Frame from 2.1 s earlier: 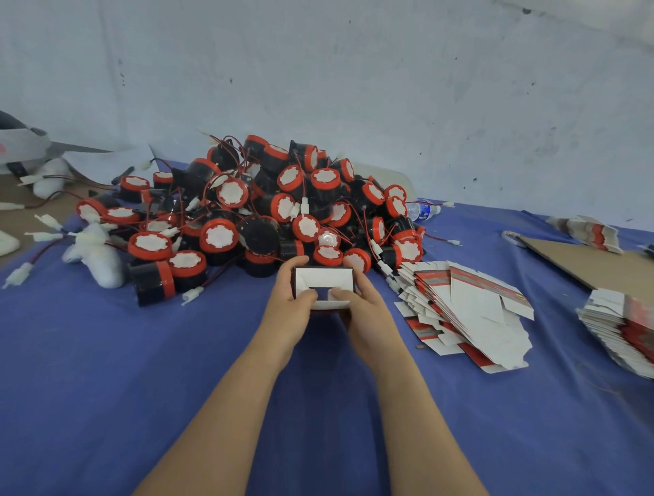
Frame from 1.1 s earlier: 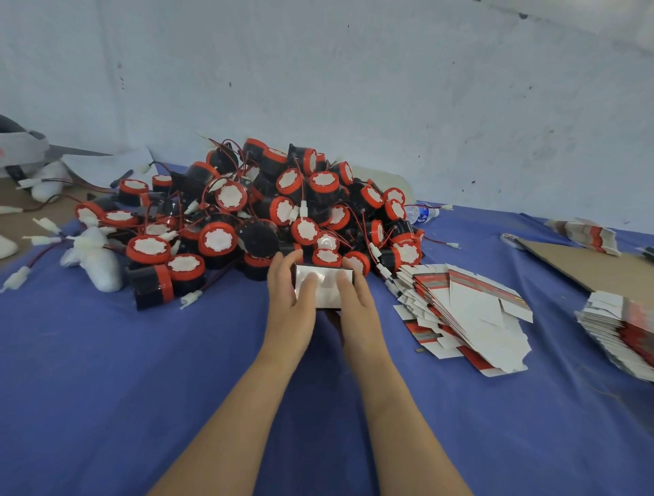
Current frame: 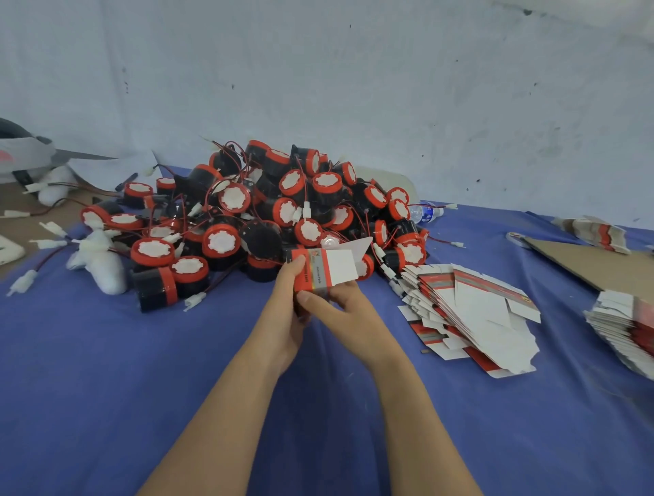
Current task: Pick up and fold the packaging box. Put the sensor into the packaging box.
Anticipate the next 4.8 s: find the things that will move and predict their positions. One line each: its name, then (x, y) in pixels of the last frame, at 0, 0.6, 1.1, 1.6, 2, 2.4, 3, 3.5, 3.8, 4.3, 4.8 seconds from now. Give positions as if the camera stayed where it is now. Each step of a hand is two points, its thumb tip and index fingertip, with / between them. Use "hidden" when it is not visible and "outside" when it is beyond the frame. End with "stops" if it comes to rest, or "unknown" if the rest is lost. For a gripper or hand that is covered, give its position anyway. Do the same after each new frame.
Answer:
red and white packaging box: (325, 270) (335, 272) (333, 283) (333, 296) (339, 271) (334, 292) (314, 292) (323, 293) (355, 300) (155, 170) (222, 193)
black and red round sensor: (156, 288) (156, 288) (156, 288) (156, 288) (156, 288) (156, 288) (156, 288) (156, 288) (156, 288) (226, 279) (297, 269)
left hand: (305, 260)/(329, 262) (303, 275)/(301, 257) (299, 267)/(315, 283) (294, 292)/(301, 287) (336, 272)/(282, 237) (290, 251)/(328, 269) (280, 245)/(320, 257) (292, 249)/(332, 264) (340, 285)/(350, 285) (139, 182)/(158, 180) (242, 207)/(233, 201)
right hand: (297, 297)/(289, 289) (341, 301)/(326, 290) (357, 281)/(355, 263) (352, 299)/(357, 303) (358, 290)/(351, 284) (397, 259)/(375, 292) (327, 288)/(318, 300) (344, 285)/(332, 291) (380, 275)/(354, 278) unknown

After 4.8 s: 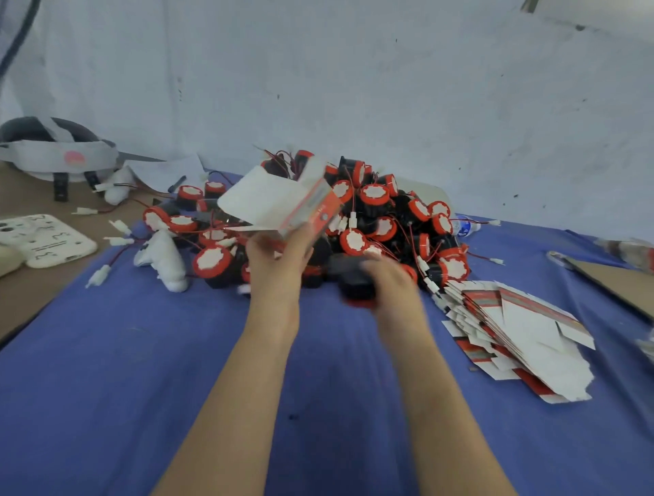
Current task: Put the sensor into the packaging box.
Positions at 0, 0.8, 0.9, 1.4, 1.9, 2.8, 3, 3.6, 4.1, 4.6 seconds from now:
red and white packaging box: (291, 205) (377, 312) (366, 310) (360, 306) (360, 300) (356, 297) (357, 300) (364, 305) stops
black and red round sensor: (356, 280) (439, 277) (389, 302) (382, 308) (368, 312) (362, 313) stops
left hand: (312, 219)/(299, 211) (384, 344)/(365, 311) (382, 347)/(371, 321) (380, 335)/(368, 314) (374, 332)/(355, 308) (365, 309)/(345, 299) stops
right hand: (359, 265)/(351, 254) (399, 265)/(424, 247) (362, 286)/(382, 269) (364, 302)/(379, 306) (373, 295)/(378, 302) (394, 307)/(377, 302) (386, 305)/(379, 297) (398, 281)/(396, 278) (412, 281)/(404, 286) (391, 316)/(403, 326)

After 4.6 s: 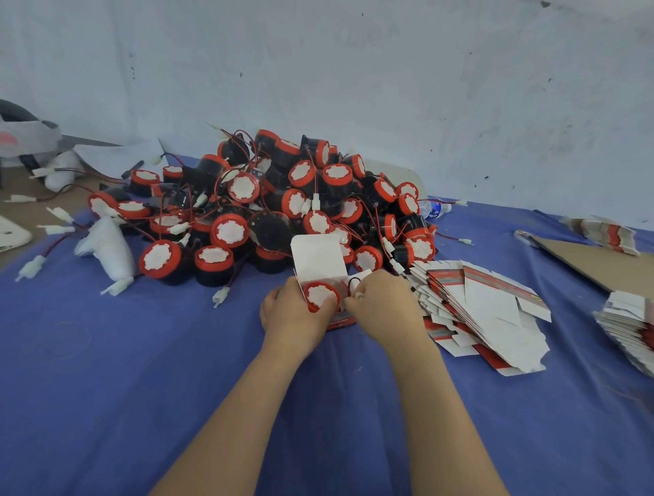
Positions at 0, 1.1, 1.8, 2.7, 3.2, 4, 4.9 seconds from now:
left hand: (328, 292)/(307, 280) (331, 291)/(309, 278) (331, 291)/(308, 278) (331, 292)/(308, 279) (332, 292)/(304, 272) (309, 284)/(300, 251) (309, 287)/(303, 252)
right hand: (353, 298)/(364, 307) (356, 254)/(350, 278) (352, 277)/(348, 273) (349, 283)/(350, 283) (346, 287)/(357, 273) (340, 279)/(338, 267) (343, 289)/(349, 273)

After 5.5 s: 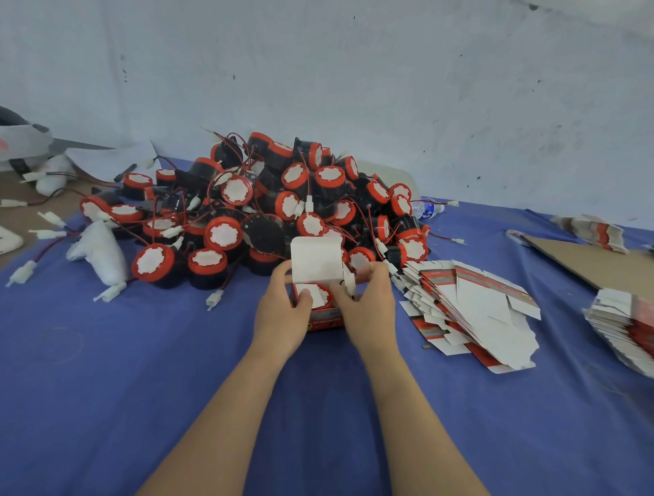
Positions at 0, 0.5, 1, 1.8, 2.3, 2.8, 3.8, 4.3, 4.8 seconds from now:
red and white packaging box: (321, 290) (317, 287) (319, 291) (324, 291) (323, 293) (324, 292) (321, 297) (326, 303) (327, 303)
left hand: (302, 288)/(297, 256) (303, 287)/(297, 258) (305, 288)/(299, 258) (308, 289)/(303, 256) (302, 288)/(300, 270) (307, 288)/(304, 269) (300, 284)/(290, 259) (319, 293)/(323, 280) (305, 290)/(317, 277)
right hand: (328, 280)/(352, 273) (330, 266)/(335, 246) (342, 276)/(341, 268) (348, 293)/(350, 301) (345, 287)/(349, 264) (338, 280)/(346, 280) (332, 292)/(322, 285) (337, 302)/(330, 276) (341, 284)/(326, 278)

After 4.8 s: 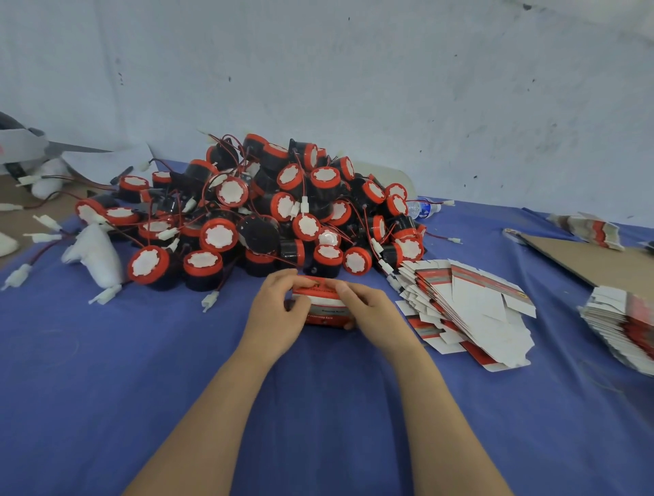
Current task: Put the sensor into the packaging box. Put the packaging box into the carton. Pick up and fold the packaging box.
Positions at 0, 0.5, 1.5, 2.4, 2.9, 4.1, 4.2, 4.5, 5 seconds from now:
red and white packaging box: (490, 299) (490, 299) (490, 299) (490, 288) (457, 242) (338, 260) (338, 262) (332, 271) (333, 285)
left hand: (300, 291)/(313, 277) (300, 288)/(288, 270) unknown
right hand: (336, 284)/(321, 278) (337, 291)/(338, 276) unknown

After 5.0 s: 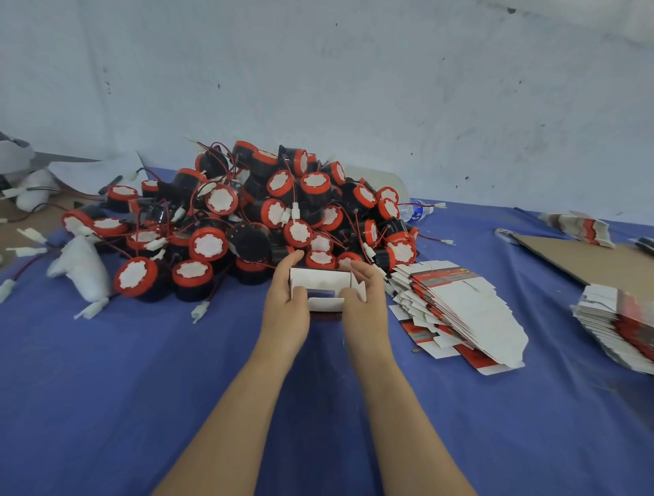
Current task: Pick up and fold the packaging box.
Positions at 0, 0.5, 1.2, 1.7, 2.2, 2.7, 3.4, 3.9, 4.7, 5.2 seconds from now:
red and white packaging box: (325, 291) (311, 288) (326, 295) (330, 292) (348, 283) (322, 287) (306, 263) (325, 273) (323, 287) (317, 267)
left hand: (297, 285)/(307, 246) (288, 285)/(309, 270) (309, 294)/(331, 263) (320, 288)/(310, 241) (352, 286)/(353, 298) (312, 289)/(301, 261) (299, 255)/(300, 264) (325, 266)/(310, 267) (281, 274)/(295, 269) (331, 273)/(297, 250)
right hand: (344, 293)/(346, 260) (332, 272)/(325, 252) (327, 301)/(319, 277) (341, 298)/(343, 264) (347, 293)/(356, 258) (326, 287)/(338, 255) (334, 269)/(358, 247) (306, 305)/(298, 306) (347, 287)/(343, 273) (343, 265)/(334, 262)

